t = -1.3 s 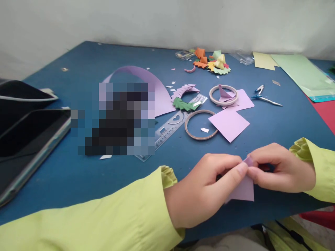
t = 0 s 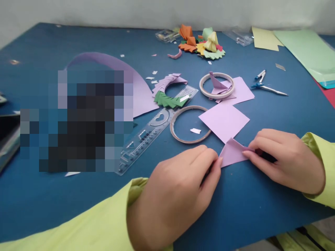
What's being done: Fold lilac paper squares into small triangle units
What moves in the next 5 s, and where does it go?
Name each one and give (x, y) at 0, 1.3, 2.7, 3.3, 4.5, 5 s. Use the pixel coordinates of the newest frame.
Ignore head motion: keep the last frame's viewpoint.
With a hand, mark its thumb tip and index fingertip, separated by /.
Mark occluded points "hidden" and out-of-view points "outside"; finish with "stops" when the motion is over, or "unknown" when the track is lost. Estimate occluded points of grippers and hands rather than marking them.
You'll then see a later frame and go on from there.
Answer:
left hand: (218, 158)/(214, 172) (223, 169)/(224, 155) (216, 176)/(223, 163) (216, 160)/(217, 162) (227, 170)/(224, 154) (232, 166)/(221, 169)
right hand: (248, 151)/(252, 155) (250, 166)/(246, 161) (247, 160)/(245, 158) (247, 154)/(247, 155) (256, 157)/(259, 163) (243, 156)/(241, 155)

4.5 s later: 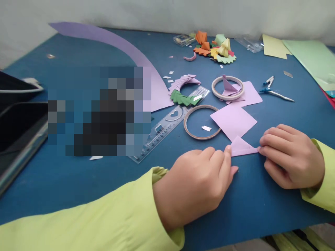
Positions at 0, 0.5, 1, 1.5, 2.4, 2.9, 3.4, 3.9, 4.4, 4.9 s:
lilac paper square folded into a triangle: (241, 147) (241, 150) (263, 178) (251, 172) (259, 180) (261, 176) (249, 177) (247, 165) (253, 172) (252, 176)
left hand: (234, 167)/(231, 152) (240, 163)/(228, 166) (248, 171)/(246, 191) (247, 161)/(247, 190) (247, 180)/(241, 201) (250, 175)/(248, 199) (254, 173)/(250, 199) (243, 165)/(255, 162) (244, 169)/(260, 169) (243, 171)/(258, 170)
right hand: (262, 156)/(264, 163) (250, 154)/(248, 153) (255, 166)/(257, 171) (263, 177)/(253, 169) (255, 176)/(256, 185) (260, 173)/(254, 174) (261, 188)/(245, 165) (260, 163)/(256, 167) (265, 167)/(258, 173) (263, 169)/(257, 178)

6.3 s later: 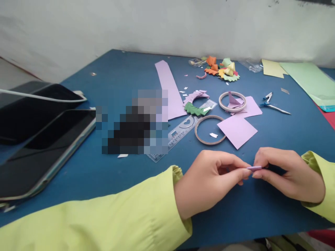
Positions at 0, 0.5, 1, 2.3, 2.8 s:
lilac paper square folded into a triangle: (254, 168) (237, 101) (234, 102) stops
lilac paper square: (238, 130) (239, 131) (240, 130) (244, 155) (241, 148)
left hand: (251, 170)/(254, 176) (233, 150)/(231, 153) (225, 146)/(236, 135) (228, 163)/(240, 163) (221, 154)/(228, 153)
right hand: (255, 172)/(259, 177) (238, 98)/(245, 101) (257, 142)/(255, 132) (259, 190)/(254, 179) (257, 166)/(249, 151)

